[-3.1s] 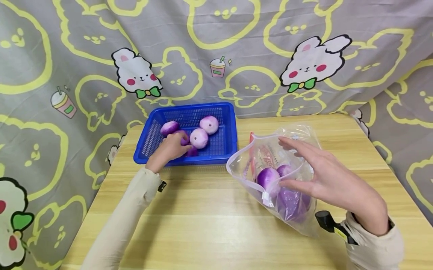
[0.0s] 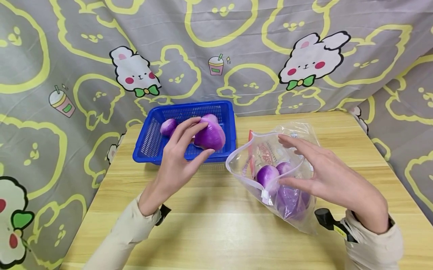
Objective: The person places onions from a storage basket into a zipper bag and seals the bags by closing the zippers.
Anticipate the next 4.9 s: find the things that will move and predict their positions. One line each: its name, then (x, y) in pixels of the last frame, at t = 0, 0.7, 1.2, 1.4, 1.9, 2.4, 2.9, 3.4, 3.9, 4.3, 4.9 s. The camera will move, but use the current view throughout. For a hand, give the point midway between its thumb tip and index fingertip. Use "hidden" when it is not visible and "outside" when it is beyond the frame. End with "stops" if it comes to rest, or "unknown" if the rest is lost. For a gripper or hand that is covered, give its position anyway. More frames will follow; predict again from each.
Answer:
clear bag with lilac zipper: (275, 180) (279, 182) (277, 182) (275, 180) (270, 179) (260, 179) (256, 179) (257, 177) (263, 175) (265, 172) (275, 165)
dark purple onion: (210, 137) (244, 162) (255, 173) (253, 171) (251, 172) (239, 168) (237, 176) (241, 177) (252, 174) (256, 171) (267, 165)
left hand: (210, 139) (247, 166) (244, 170) (239, 172) (232, 172) (222, 166) (227, 173) (217, 170) (208, 156) (201, 140) (201, 133)
right hand: (281, 159) (282, 161) (282, 161) (284, 160) (285, 162) (291, 158) (285, 161) (285, 160) (291, 156) (293, 156) (303, 152)

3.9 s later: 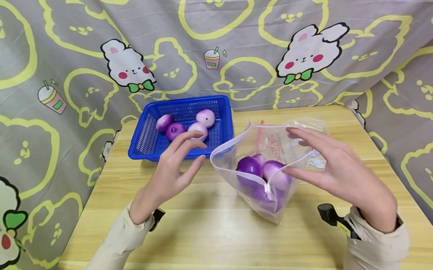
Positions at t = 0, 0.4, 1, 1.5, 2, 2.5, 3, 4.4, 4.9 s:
clear bag with lilac zipper: (260, 171) (262, 168) (272, 161) (272, 165) (269, 169) stops
dark purple onion: (249, 170) (254, 167) (265, 160) (266, 164) (265, 168) stops
left hand: (204, 152) (197, 136) (198, 129) (200, 128) (199, 129) (199, 131) (199, 129) (197, 126) (200, 128)
right hand: (289, 151) (291, 151) (301, 147) (295, 147) (289, 151) (288, 151) stops

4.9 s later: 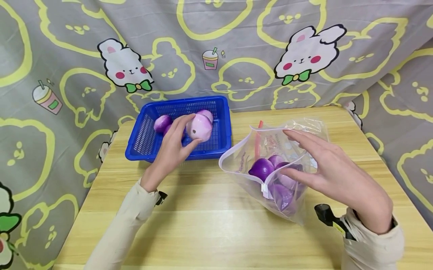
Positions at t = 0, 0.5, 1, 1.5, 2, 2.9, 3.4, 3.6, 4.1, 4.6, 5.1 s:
clear bag with lilac zipper: (267, 173) (267, 173) (269, 175) (273, 181) (271, 180) (262, 192) (266, 188) (267, 184) (262, 188) (256, 173) (248, 166)
dark purple onion: (262, 171) (262, 171) (262, 171) (266, 174) (261, 171) (251, 195) (251, 197) (252, 197) (245, 203) (238, 190) hidden
pale purple onion: (200, 128) (208, 132) (228, 146) (249, 162) (251, 187) (268, 217) (275, 212) (282, 205) (281, 189) (272, 172) (260, 167)
left hand: (199, 128) (206, 134) (225, 149) (248, 164) (248, 166) (239, 168) (228, 161) (224, 161) (197, 154) (185, 143) (202, 149)
right hand: (285, 153) (284, 153) (283, 153) (280, 155) (279, 155) (275, 170) (284, 210) (305, 210) (327, 183) (318, 141) (294, 155)

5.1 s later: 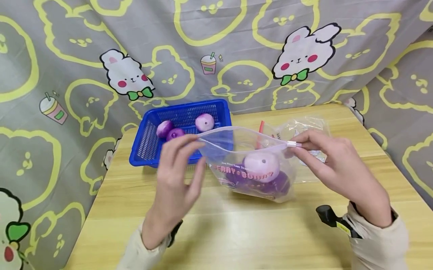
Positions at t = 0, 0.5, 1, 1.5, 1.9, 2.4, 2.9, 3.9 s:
clear bag with lilac zipper: (250, 165) (252, 168) (245, 166) (246, 168) (251, 173) (253, 176) (251, 180) (251, 182)
pale purple onion: (261, 166) (266, 176) (265, 177) stops
left hand: (203, 150) (284, 160) (285, 164) (283, 165) (271, 163) (264, 161) (252, 161) (239, 162)
right hand: (294, 152) (287, 164) (287, 171) (287, 172) (289, 170) (295, 168) (299, 165) (301, 164)

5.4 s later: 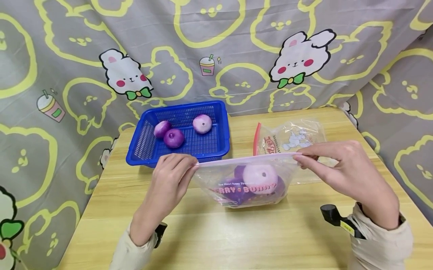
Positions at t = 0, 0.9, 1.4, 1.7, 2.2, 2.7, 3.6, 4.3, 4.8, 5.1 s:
clear bag with lilac zipper: (245, 181) (244, 184) (233, 177) (215, 176) (202, 178) (245, 184) (287, 177) (304, 168) stops
clear bag with red zipper: (292, 143) (292, 143) (292, 143) (292, 151) (291, 156) (336, 149) (278, 127) (202, 161) (186, 146) (202, 152)
pale purple onion: (260, 178) (262, 179) (244, 168) (224, 166) (204, 165) (233, 172) (269, 163) hidden hidden hidden
left hand: (198, 166) (191, 172) (199, 180) (184, 176) (170, 174) (210, 178) (252, 173) (222, 172) (162, 147) (181, 159)
right hand: (300, 161) (296, 154) (284, 138) (271, 157) (266, 174) (319, 144) (293, 155) (226, 179) (245, 136) (250, 150)

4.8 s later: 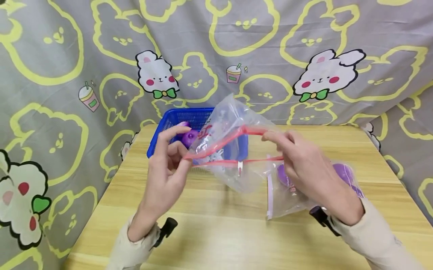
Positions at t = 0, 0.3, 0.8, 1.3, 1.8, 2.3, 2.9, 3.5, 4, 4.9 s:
clear bag with red zipper: (233, 144) (241, 152) (243, 174) (241, 177) (245, 191) (255, 195) (255, 181) (258, 176) (264, 177) (271, 175)
left hand: (193, 144) (208, 159) (217, 172) (208, 179) (209, 201) (232, 193) (231, 184) (209, 170) (201, 151) (198, 134)
right hand: (271, 144) (273, 158) (260, 178) (280, 176) (285, 191) (269, 193) (270, 184) (271, 183) (275, 186) (279, 183)

